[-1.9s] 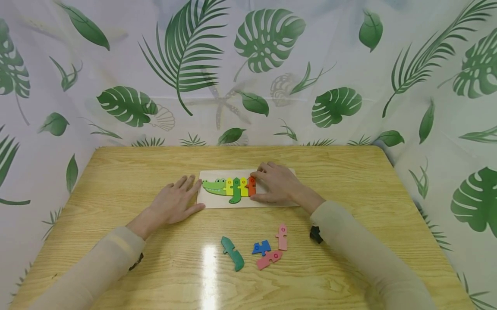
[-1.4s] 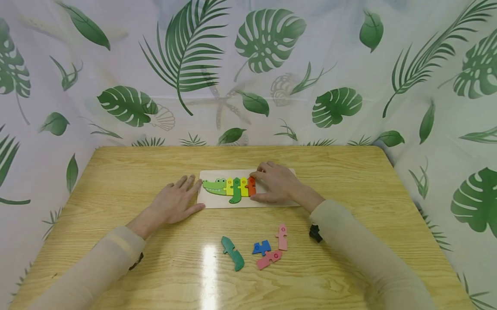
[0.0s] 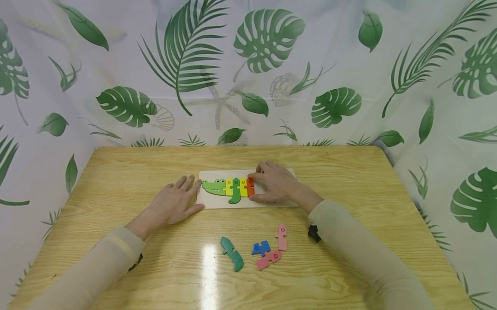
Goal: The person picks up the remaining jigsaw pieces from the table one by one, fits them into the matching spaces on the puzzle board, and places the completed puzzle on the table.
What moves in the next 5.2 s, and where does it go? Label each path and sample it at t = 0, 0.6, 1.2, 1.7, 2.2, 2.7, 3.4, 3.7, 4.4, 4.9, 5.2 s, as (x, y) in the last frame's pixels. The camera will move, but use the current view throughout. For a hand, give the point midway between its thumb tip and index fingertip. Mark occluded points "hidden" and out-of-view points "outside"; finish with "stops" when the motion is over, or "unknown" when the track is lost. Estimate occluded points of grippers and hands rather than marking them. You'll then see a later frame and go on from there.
right hand: (257, 184) (257, 184) (257, 184) (258, 186) (260, 189) (265, 193) (274, 202) (277, 208) (283, 222) (285, 227) (285, 228)

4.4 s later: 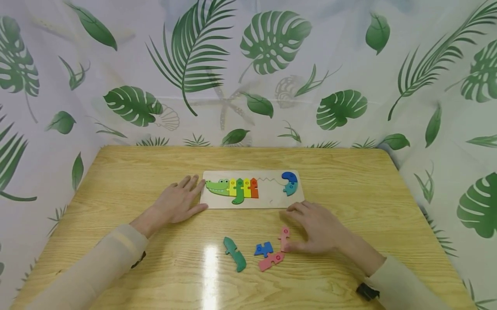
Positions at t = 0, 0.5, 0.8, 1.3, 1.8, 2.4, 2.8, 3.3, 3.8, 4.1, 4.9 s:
light pink puzzle piece: (285, 239) (285, 239) (285, 239) (285, 239) (285, 239) (286, 238) (286, 237) (286, 235) (283, 231) (282, 228) (278, 216)
right hand: (286, 223) (288, 228) (288, 230) (288, 231) (288, 231) (288, 230) (289, 230) (289, 229) (286, 224) (285, 220) (282, 210)

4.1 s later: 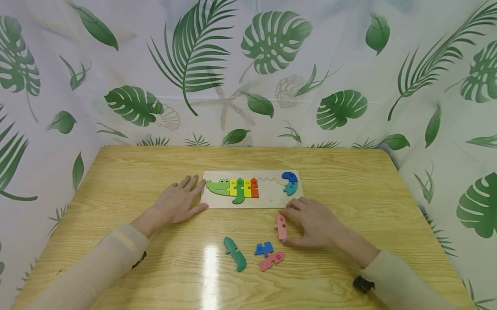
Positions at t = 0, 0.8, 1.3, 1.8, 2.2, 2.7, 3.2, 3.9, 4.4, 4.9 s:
light pink puzzle piece: (282, 227) (278, 215) (277, 208) (274, 202) (272, 199) (270, 195) (268, 192) (266, 190) stops
right hand: (285, 220) (283, 210) (280, 203) (278, 198) (277, 194) (275, 191) (274, 189) (271, 186) stops

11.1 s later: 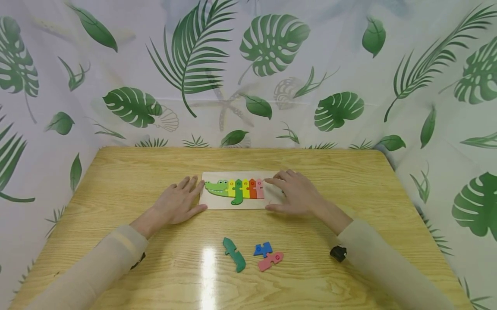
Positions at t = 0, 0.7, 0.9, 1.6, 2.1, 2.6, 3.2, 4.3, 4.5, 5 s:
right hand: (271, 191) (276, 200) (278, 205) (279, 222) (279, 234) (281, 247) (280, 251) (281, 251) (281, 251) (285, 248)

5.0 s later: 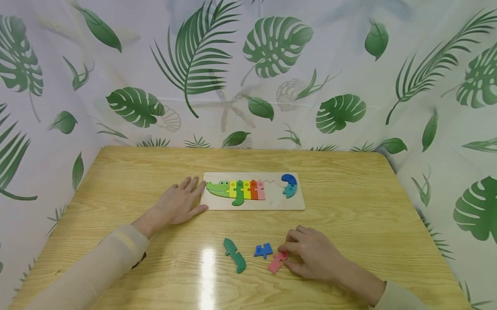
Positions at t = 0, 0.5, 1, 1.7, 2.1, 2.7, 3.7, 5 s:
dark pink puzzle piece: (278, 262) (281, 258) (282, 253) (284, 248) stops
right hand: (286, 249) (289, 245) (289, 239) (287, 232) (287, 232) (289, 235) (287, 239) (287, 239)

